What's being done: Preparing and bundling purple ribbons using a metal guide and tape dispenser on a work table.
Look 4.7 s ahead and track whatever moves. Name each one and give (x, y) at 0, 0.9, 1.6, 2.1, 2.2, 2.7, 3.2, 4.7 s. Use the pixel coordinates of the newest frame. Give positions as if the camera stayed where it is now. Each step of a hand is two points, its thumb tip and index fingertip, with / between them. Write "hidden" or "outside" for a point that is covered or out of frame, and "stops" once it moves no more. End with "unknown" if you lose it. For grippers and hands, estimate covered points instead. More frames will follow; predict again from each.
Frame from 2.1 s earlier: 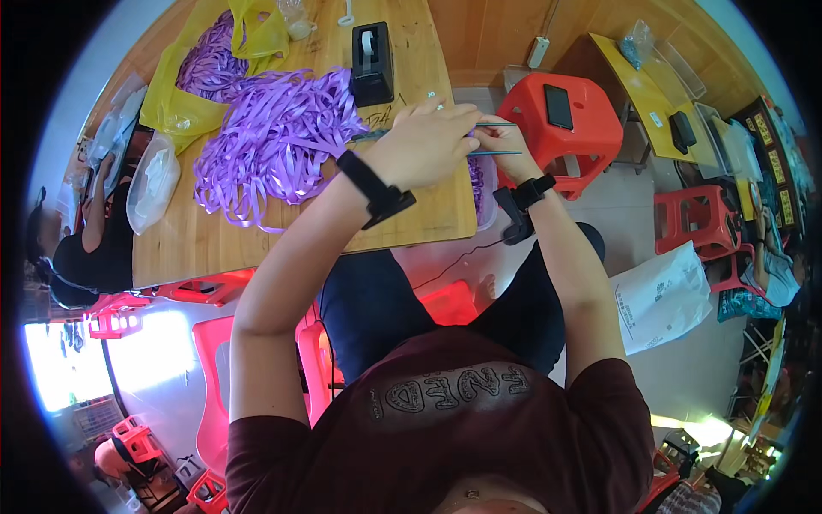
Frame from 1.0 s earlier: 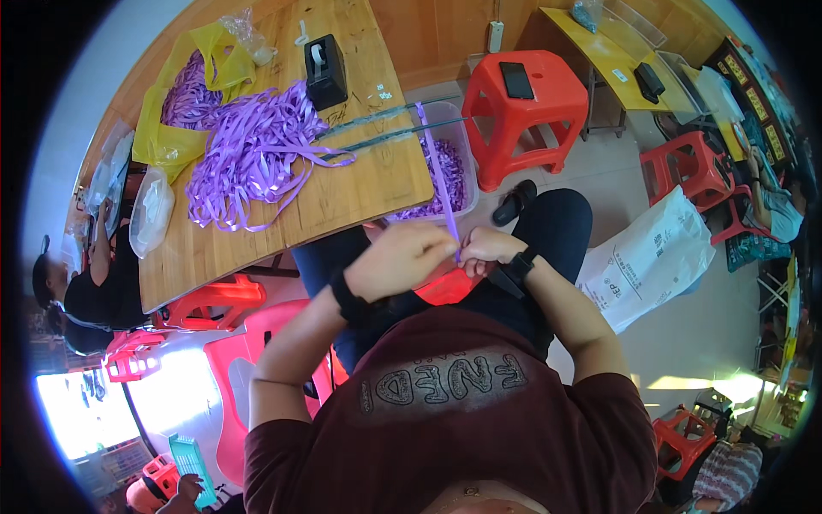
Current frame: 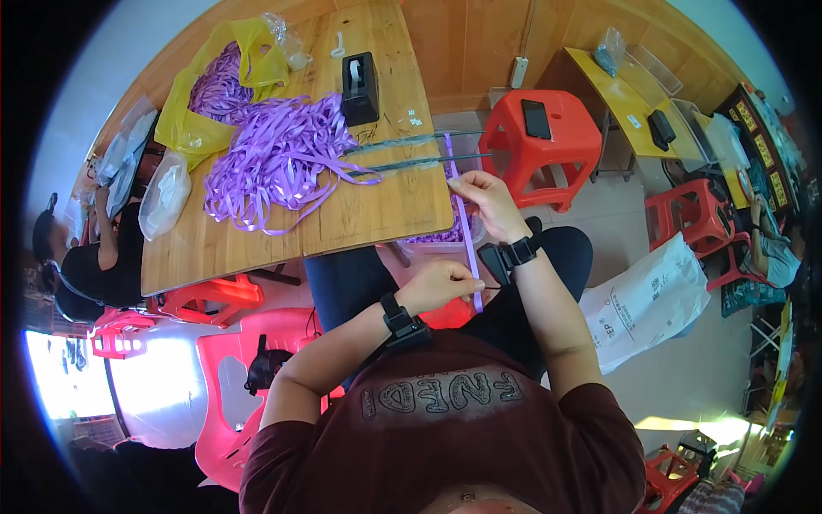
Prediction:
purple ribbon strip: (464, 221) (468, 214) (452, 128) (478, 155) (481, 153) (476, 149) (473, 149) (460, 183)
left hand: (481, 286)/(477, 293) (480, 314)/(494, 299) (443, 114)/(442, 110) (462, 142)/(464, 139) (460, 146)/(462, 143) (466, 141)/(466, 136) (464, 141)/(464, 136) (445, 138)/(443, 135)
right hand: (456, 183)/(453, 185) (478, 235)/(470, 218) (452, 98)/(446, 94) (472, 150)/(469, 155) (475, 166)/(468, 161) (475, 185)/(468, 174) (473, 170)/(466, 165) (472, 240)/(470, 226)

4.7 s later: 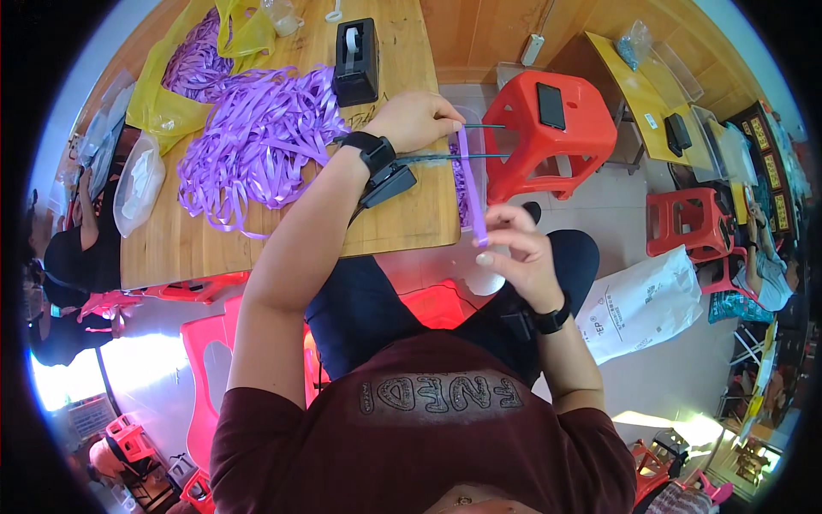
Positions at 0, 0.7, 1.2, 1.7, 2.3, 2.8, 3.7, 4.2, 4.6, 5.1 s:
purple ribbon strip: (471, 186) (463, 126) (469, 143) (463, 142) (464, 139) hidden hidden (469, 140) (470, 148) (471, 155)
left hand: (457, 128)/(454, 123) (444, 94)/(440, 104) (461, 126)/(460, 123) (460, 123)/(455, 120) (468, 154)/(466, 171) (466, 164)/(469, 183) (480, 161)/(470, 187) (473, 163)/(467, 177) (469, 164)/(463, 176) (472, 165)/(468, 165)
right hand: (480, 257)/(480, 242) (458, 103)/(459, 87) (479, 124)/(469, 113) (464, 163)/(454, 167) (477, 147)/(472, 158) (363, 57)/(373, 62) (371, 99)/(381, 108) (475, 125)/(486, 130) (470, 140)/(479, 137) (470, 143)/(467, 141)

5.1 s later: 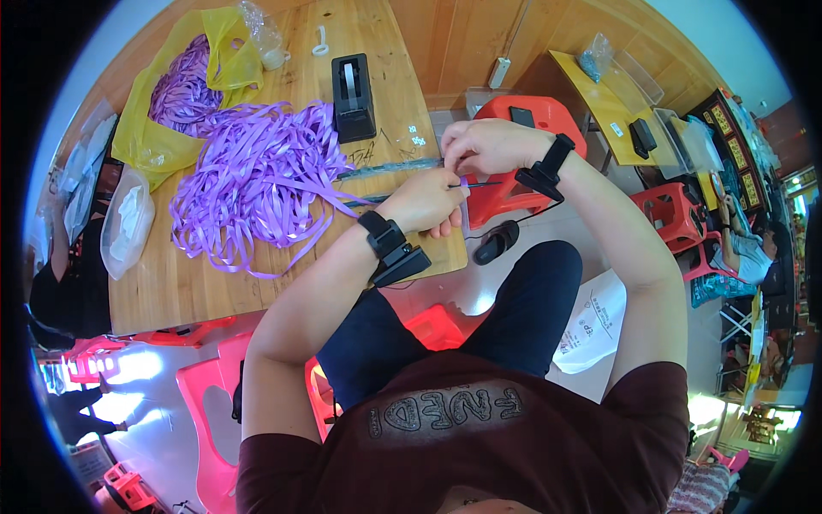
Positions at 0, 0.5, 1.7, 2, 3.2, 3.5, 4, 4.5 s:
purple ribbon strip: (464, 184) (461, 173) (457, 173) (457, 173) (464, 172) (482, 178) hidden hidden
left hand: (466, 193)/(460, 194) (464, 193)/(459, 194) (458, 193)/(460, 202) (461, 194)/(461, 201) (460, 189)/(459, 185) (460, 187)/(459, 178) (390, 146)/(384, 142) (201, 81)/(212, 83)
right hand: (463, 173)/(460, 171) (476, 155)/(478, 157) (467, 160)/(449, 171) (480, 143)/(452, 170) (471, 158)/(457, 166) (489, 164)/(481, 166) (491, 170)/(494, 188) (467, 215)/(477, 241)

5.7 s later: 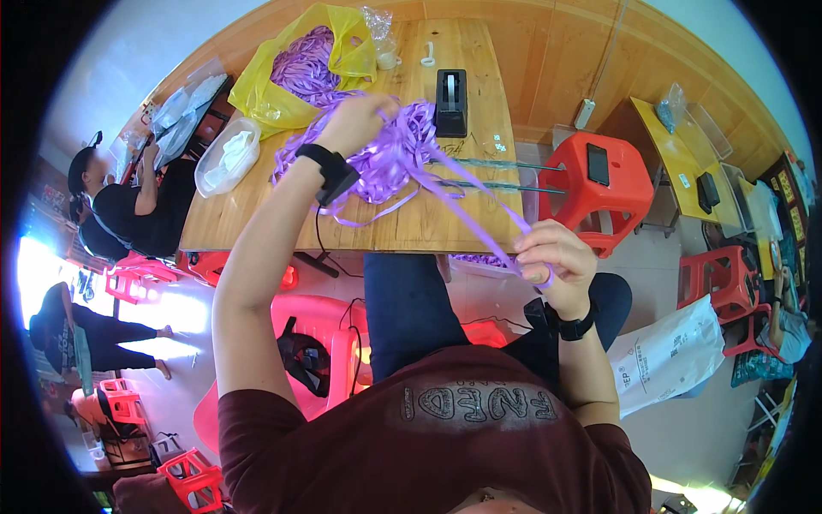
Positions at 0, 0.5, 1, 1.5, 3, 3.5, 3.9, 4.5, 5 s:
purple ribbon strip: (482, 231) (480, 206) (459, 159) (474, 213) (465, 212) (491, 163) (549, 188) (589, 229) (551, 175)
left hand: (389, 126)/(395, 122) (364, 71)/(359, 73) (340, 24)/(345, 33) (385, 167)/(375, 156) (386, 144)/(383, 133) (474, 119)/(470, 141) (562, 165)/(566, 184) (567, 241)/(570, 241) (540, 212)/(544, 211)
right hand: (517, 272)/(522, 255) (521, 243)/(525, 233) (523, 238)/(518, 222) (513, 238)/(509, 227) (513, 237)/(509, 227) (528, 211)/(542, 174) (578, 188)/(579, 174) (612, 198)/(611, 183) (558, 168)/(551, 159)

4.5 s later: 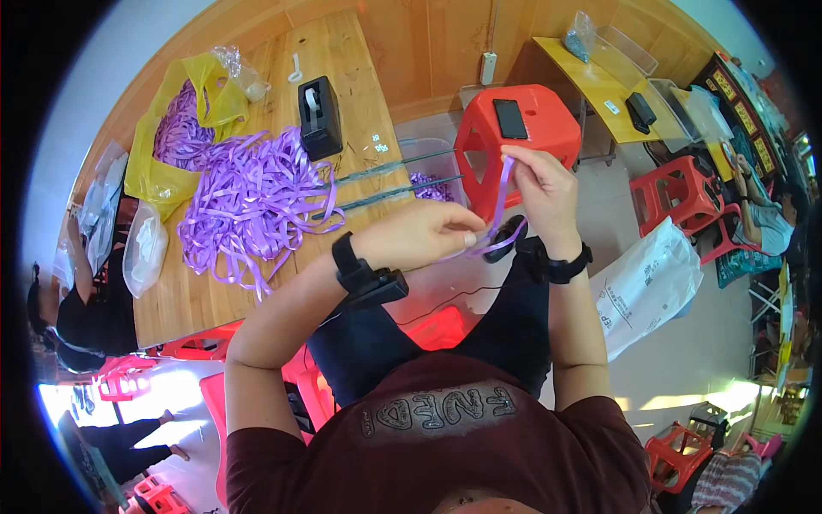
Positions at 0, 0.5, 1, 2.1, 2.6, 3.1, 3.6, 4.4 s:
purple ribbon strip: (498, 212) (443, 159) (422, 186) (439, 226) (439, 230) (442, 226) (438, 226) (440, 216)
left hand: (473, 236)/(480, 232) (437, 210)/(443, 204) (415, 177)/(424, 154) (452, 291)/(455, 287) (450, 297)/(450, 291) (457, 304)/(454, 299) (442, 248)/(444, 253) (446, 251)/(447, 256)
right hand: (518, 166)/(511, 150) (453, 145)/(442, 139) (423, 197)/(422, 202) (455, 289)/(451, 296) (456, 301)/(452, 306) (455, 293)/(453, 300) (460, 288)/(459, 269) (499, 242)/(493, 222)

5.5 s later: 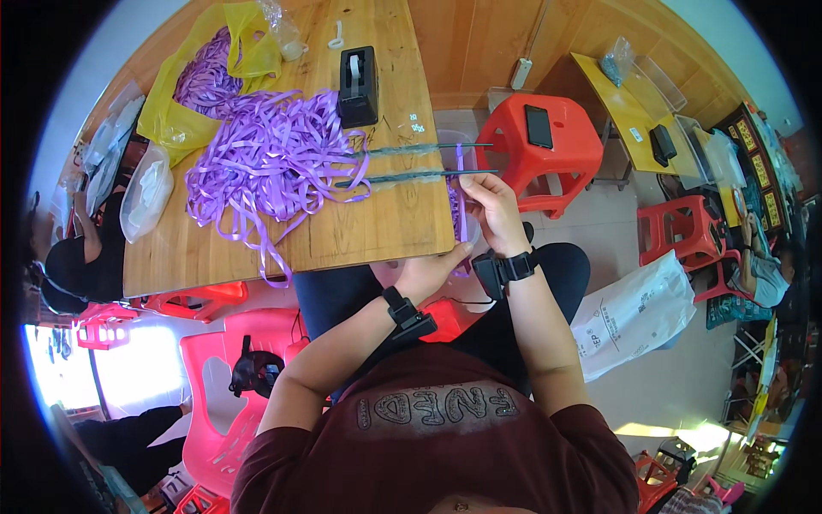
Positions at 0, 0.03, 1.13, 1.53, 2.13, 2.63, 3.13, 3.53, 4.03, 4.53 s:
purple ribbon strip: (461, 199) (461, 198) (461, 208) (461, 216) (458, 209) (458, 204) (460, 214) (464, 240) (476, 244) (489, 112)
left hand: (466, 248)/(461, 240) (465, 246)/(462, 243) (465, 252)/(465, 253) (465, 248)/(464, 251) (465, 252)/(463, 253) (463, 252)/(461, 256) (465, 253)/(464, 256) (472, 330)/(464, 330) (493, 348)/(488, 346) (458, 177)/(457, 131)
right hand: (467, 180)/(462, 179) (465, 180)/(461, 179) (462, 209)/(459, 208) (459, 215)/(456, 209) (456, 214)/(457, 218) (461, 174)/(454, 178) (457, 177)/(455, 177) (457, 179)/(456, 187) (475, 202)/(470, 204) (479, 120)/(469, 107)

